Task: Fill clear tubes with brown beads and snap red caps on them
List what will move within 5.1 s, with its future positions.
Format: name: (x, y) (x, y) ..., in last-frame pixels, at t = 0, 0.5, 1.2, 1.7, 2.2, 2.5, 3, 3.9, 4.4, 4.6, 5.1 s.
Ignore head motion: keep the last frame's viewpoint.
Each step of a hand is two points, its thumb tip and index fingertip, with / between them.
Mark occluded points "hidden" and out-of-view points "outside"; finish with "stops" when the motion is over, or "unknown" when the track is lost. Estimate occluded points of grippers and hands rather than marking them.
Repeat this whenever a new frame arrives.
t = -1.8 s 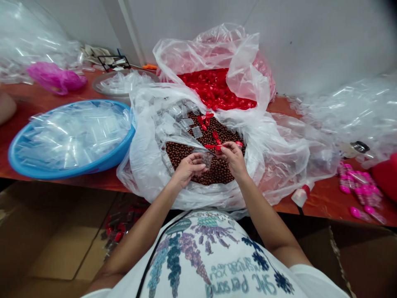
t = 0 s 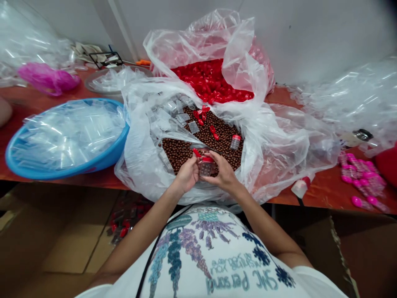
clear plastic tube: (207, 168) (204, 172) (236, 144) hidden hidden hidden hidden hidden (240, 148) stops
red cap: (205, 158) (204, 163) (237, 136) (240, 141) stops
clear plastic tube: (194, 127) (194, 127) (195, 125) (191, 141) (206, 162) (213, 160) (209, 160) (202, 157) (206, 156) (207, 158) (207, 162)
red cap: (213, 132) (213, 132) (213, 132) (213, 132) (215, 131) (215, 132) (215, 132) (211, 142) (215, 148) (213, 152) (207, 153)
left hand: (200, 154)/(208, 156) (205, 158)/(211, 161) (195, 131)/(201, 125) (192, 147)/(194, 143) (208, 160)/(205, 159) (215, 160)/(213, 158) (209, 159)/(208, 156) (202, 160)/(203, 152) (205, 161)/(206, 153) stops
right hand: (204, 177)/(209, 152) (204, 181)/(207, 157) (229, 149)/(240, 133) (225, 144)/(216, 138) (223, 142)/(215, 136) (226, 142)/(217, 136) (223, 139)/(215, 133) (213, 146)/(210, 137) (219, 152)/(215, 142) (218, 153)/(212, 147) (204, 172)/(207, 150)

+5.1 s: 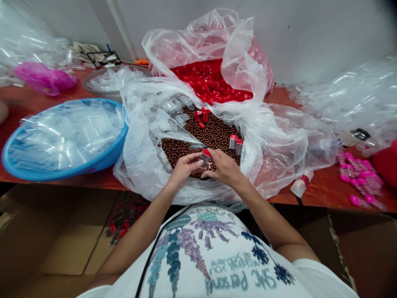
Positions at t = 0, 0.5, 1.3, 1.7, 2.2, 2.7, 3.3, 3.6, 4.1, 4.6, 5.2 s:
clear plastic tube: (206, 162) (203, 170) (205, 170) (205, 170) (224, 149) (234, 143) stops
red cap: (207, 153) (205, 162) (206, 160) (208, 162) (228, 142) stops
clear plastic tube: hidden hidden hidden hidden hidden (185, 116) (197, 163) (188, 156) (210, 169) (214, 166) (197, 152)
left hand: (205, 163)/(205, 155) (204, 153)/(213, 157) (200, 150)/(215, 156) (207, 155)/(212, 153) (199, 132)/(200, 130) (187, 128)/(189, 118) (198, 167)/(202, 163) (191, 159)/(192, 155) (210, 166)/(208, 165) (214, 165)/(211, 164) (196, 158)/(197, 153)
right hand: (203, 172)/(206, 150) (204, 177)/(203, 158) (202, 182)/(211, 151) (204, 178)/(207, 156) (221, 155)/(229, 139) (239, 147)/(239, 136) (239, 153)/(232, 142) (237, 157)/(229, 148) (239, 158)/(231, 149) (241, 155)/(232, 147) (213, 129)/(206, 126)

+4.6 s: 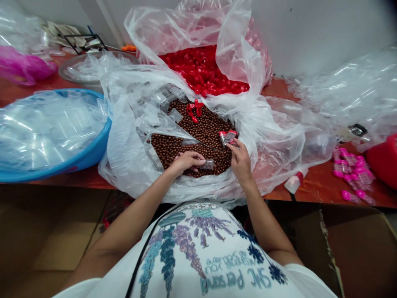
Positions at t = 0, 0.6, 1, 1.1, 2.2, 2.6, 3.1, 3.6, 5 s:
clear plastic tube: (207, 164) (188, 149) (178, 149) (179, 149) (198, 159) (199, 160) (193, 167) (191, 167) (190, 173)
red cap: hidden (193, 118) (186, 119) (188, 119) (204, 152) (201, 152) (195, 159) (193, 159) (189, 163)
left hand: (207, 162)/(204, 162) (187, 155)/(188, 151) (180, 155)/(178, 146) (181, 155)/(179, 146) (197, 163)/(200, 156) (198, 164)/(201, 156) (192, 150)/(202, 154) (190, 154)/(200, 150) (185, 150)/(198, 151)
right hand: (234, 153)/(226, 144) (206, 125)/(198, 121) (191, 125)/(191, 121) (192, 125)/(193, 122) (213, 154)/(203, 150) (200, 167)/(199, 152) (193, 175)/(194, 157) (201, 167)/(204, 153) (192, 163)/(187, 162)

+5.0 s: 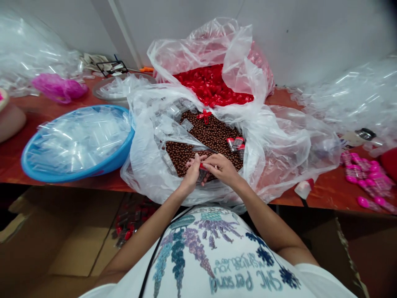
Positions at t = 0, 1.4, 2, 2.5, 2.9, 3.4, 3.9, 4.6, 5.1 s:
clear plastic tube: (203, 175) (216, 148) hidden hidden hidden hidden hidden hidden hidden
red cap: (202, 166) (218, 141) hidden hidden hidden hidden hidden hidden hidden
clear plastic tube: hidden hidden (183, 132) (190, 165) (209, 156) (213, 154) (212, 157) (208, 159) (208, 160)
red cap: hidden hidden (205, 113) (221, 134) (235, 151) (233, 151) (216, 152) (212, 154) (209, 152)
left hand: (198, 154)/(208, 156) (198, 142)/(197, 141) (186, 135)/(186, 128) (192, 168)/(191, 167) (210, 160)/(211, 152) (215, 160)/(211, 149) (213, 161)/(213, 153) (211, 164)/(210, 156) (210, 163)/(208, 154)
right hand: (205, 166)/(200, 165) (215, 154)/(220, 137) (208, 121)/(205, 115) (224, 138)/(222, 132) (233, 158)/(237, 144) (231, 157)/(232, 145) (221, 157)/(216, 147) (215, 161)/(212, 151) (208, 170)/(210, 150)

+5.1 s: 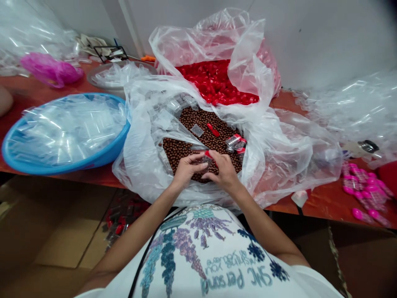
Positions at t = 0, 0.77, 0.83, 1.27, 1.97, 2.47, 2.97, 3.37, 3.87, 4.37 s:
clear plastic tube: (207, 162) (201, 166) (200, 165) (204, 171) (233, 143) hidden hidden hidden hidden hidden
red cap: (208, 154) (203, 158) (203, 157) (207, 161) (236, 135) hidden hidden hidden hidden hidden
clear plastic tube: (197, 131) (197, 131) (197, 131) (197, 131) (196, 130) (189, 141) (203, 167) (216, 160) (214, 155) (213, 159)
red cap: (213, 130) (213, 130) (213, 130) (213, 130) (213, 130) (211, 128) (220, 128) (242, 149) (232, 150) (220, 143)
left hand: (209, 165)/(207, 155) (200, 152)/(208, 152) (200, 151)/(208, 151) (202, 151)/(213, 160) (200, 132)/(195, 130) (195, 148)/(193, 139) (206, 169)/(203, 164) (218, 161)/(212, 157) (214, 160)/(213, 152) (211, 165)/(211, 155)
right hand: (205, 173)/(209, 152) (210, 172)/(216, 155) (214, 167)/(217, 158) (201, 182)/(207, 156) (228, 150)/(240, 132) (220, 136)/(212, 130) (220, 137)/(219, 133) (238, 153)/(242, 142) (231, 156)/(232, 148) (223, 152)/(222, 144)

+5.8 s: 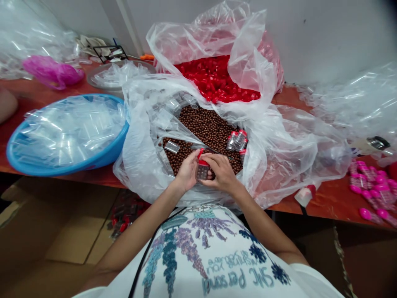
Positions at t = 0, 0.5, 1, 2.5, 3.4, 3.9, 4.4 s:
clear plastic tube: (203, 171) (201, 171) (225, 145) hidden hidden hidden hidden
red cap: (203, 159) (203, 161) (226, 137) hidden hidden hidden hidden
clear plastic tube: (172, 147) (172, 147) (172, 147) (207, 152) (218, 156) (206, 161) (208, 161)
red cap: hidden hidden hidden (214, 103) (234, 149) (216, 153) (219, 151)
left hand: (201, 150)/(214, 156) (204, 156)/(214, 155) (193, 151)/(185, 143) (208, 156)/(208, 153) (217, 161)/(216, 153) (208, 168)/(208, 159) (207, 167)/(211, 158)
right hand: (203, 179)/(202, 160) (204, 178)/(205, 156) (221, 153)/(231, 134) (218, 109)/(218, 99) (239, 151)/(235, 145) (221, 157)/(217, 148) (226, 155)/(222, 145)

